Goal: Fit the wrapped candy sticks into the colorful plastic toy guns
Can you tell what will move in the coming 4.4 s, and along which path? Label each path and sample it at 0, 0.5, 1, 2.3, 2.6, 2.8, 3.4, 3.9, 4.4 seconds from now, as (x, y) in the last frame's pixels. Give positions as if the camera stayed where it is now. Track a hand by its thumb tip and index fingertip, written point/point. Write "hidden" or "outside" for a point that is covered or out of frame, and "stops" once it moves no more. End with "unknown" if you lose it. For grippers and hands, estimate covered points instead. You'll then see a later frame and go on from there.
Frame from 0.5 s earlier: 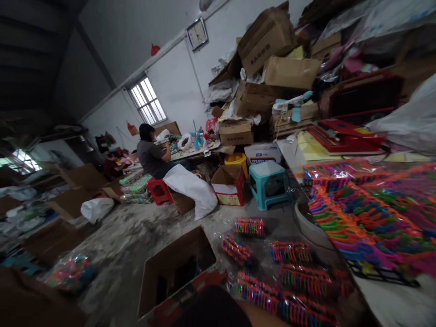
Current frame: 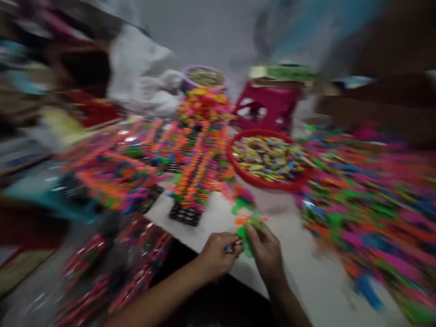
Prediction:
green toy gun with orange trim: (248, 231) (285, 244) (286, 249) hidden hidden hidden hidden hidden hidden
green and blue toy gun: (240, 204) (240, 204) (240, 204) (250, 214) (258, 222) (259, 224) (231, 202) stops
pink and orange toy gun: (244, 194) (244, 194) (244, 194) (244, 194) (244, 194) (244, 194) (274, 234) (266, 226) (258, 236)
pink-tipped candy stick: (237, 243) (261, 238) (259, 243) hidden hidden hidden hidden hidden hidden
blue-tipped candy stick: (229, 249) hidden hidden hidden (240, 235) (242, 235) (231, 225) hidden hidden
left hand: (244, 243)/(247, 254) (268, 246)/(267, 235) (266, 250)/(265, 240) (243, 217)/(242, 222) (250, 225)/(254, 239) (252, 226)/(256, 239) (244, 225)/(242, 224) (256, 230)/(257, 224) (259, 235)/(257, 228)
right hand: (249, 229)/(246, 232) (285, 238)/(285, 251) (288, 243)/(288, 257) (291, 233)/(292, 228) (294, 234)/(293, 231) (288, 230)/(282, 225) (285, 233)/(285, 224) (272, 230)/(272, 231) (267, 230)/(262, 235)

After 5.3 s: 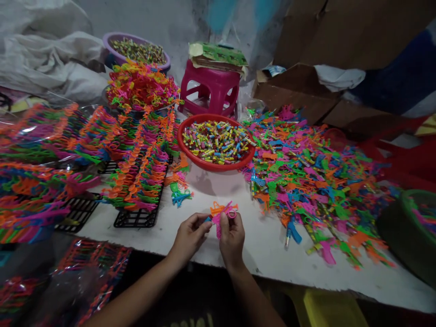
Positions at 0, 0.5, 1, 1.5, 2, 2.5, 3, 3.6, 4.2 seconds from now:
green and blue toy gun: (179, 194) (179, 194) (179, 194) (186, 193) (193, 191) (194, 196) (188, 199) stops
orange and pink toy gun: (177, 178) (177, 178) (177, 178) (175, 177) (200, 182) stops
handful of wrapped candy sticks: hidden hidden hidden hidden (238, 128) (226, 185) (205, 213) stops
left hand: (213, 222)/(211, 218) (216, 227)/(215, 222) (190, 210)/(191, 199) (194, 197)/(187, 182) (199, 196)/(200, 184) (191, 196)/(199, 194) (193, 197)/(205, 201) (203, 197)/(204, 198) (206, 198)/(208, 196)
right hand: (223, 215)/(222, 221) (224, 216)/(220, 220) (326, 140)/(323, 141) (233, 134)/(239, 122) (236, 129)/(237, 125) (220, 178)/(219, 179) (204, 206)/(202, 205) (208, 200)/(205, 202) (205, 201)/(205, 209)

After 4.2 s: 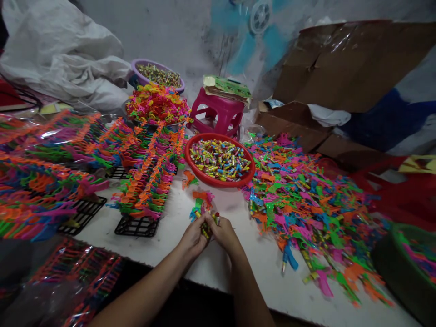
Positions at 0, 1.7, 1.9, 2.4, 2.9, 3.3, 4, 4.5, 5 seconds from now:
orange and pink toy gun: (203, 196) (203, 196) (203, 196) (203, 196) (204, 197) (223, 204) (225, 215) (221, 219) (219, 224)
handful of wrapped candy sticks: (207, 224) (202, 222) (192, 223) (203, 225) (184, 220) (182, 218) (196, 225) (197, 232) (203, 243)
left hand: (208, 212)/(210, 211) (206, 217)/(203, 217) (199, 212)/(197, 215) (216, 232)/(214, 221) (197, 219)/(192, 217) (196, 218)/(194, 214) (211, 230)/(205, 226) (211, 235)/(207, 230) (215, 245)/(216, 242)
right hand: (208, 215)/(206, 224) (207, 228)/(205, 214) (231, 205)/(229, 204) (223, 211)/(224, 213) (209, 200)/(212, 199) (231, 208)/(231, 211) (222, 218)/(222, 228) (215, 225)/(213, 229) (215, 226)/(215, 235)

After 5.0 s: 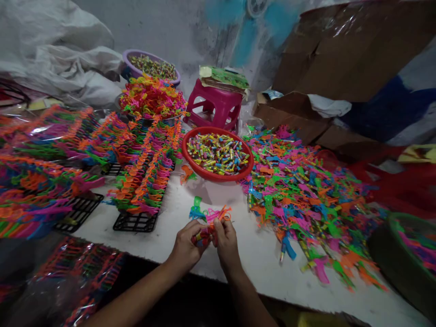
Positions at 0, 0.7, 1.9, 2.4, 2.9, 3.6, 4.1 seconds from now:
green and blue toy gun: (197, 210) (201, 211) (219, 216) (215, 214) (224, 204) hidden hidden
orange and green toy gun: (187, 174) (187, 174) (187, 174) (187, 174) (187, 174) (187, 193) (206, 211)
handful of wrapped candy sticks: (202, 237) (182, 213) (190, 217) (191, 221) (195, 225) (177, 219) (182, 221)
left hand: (214, 239)/(214, 236) (193, 213)/(191, 214) (205, 220)/(200, 216) (205, 222)/(204, 217) (205, 224)/(205, 221) (186, 217)/(186, 212) (192, 221)/(192, 216)
right hand: (213, 220)/(213, 229) (198, 219)/(199, 216) (215, 219)/(217, 231) (211, 222)/(210, 231) (228, 207)/(229, 217) (190, 195)/(188, 190) (207, 218)/(212, 211)

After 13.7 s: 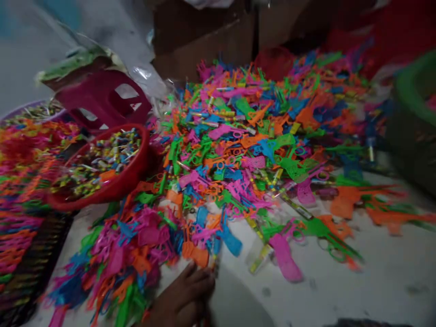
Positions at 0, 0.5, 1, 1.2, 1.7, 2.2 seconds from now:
handful of wrapped candy sticks: hidden outside (73, 286) (72, 292) (70, 305) (28, 305)
bunch of orange and pink toy guns: hidden outside (122, 262) (104, 236) (129, 262) (24, 324)
left hand: (198, 302)/(210, 286) outside (76, 284)/(89, 280) (71, 293)/(85, 287) (72, 309)/(87, 294) (21, 313)/(56, 294)

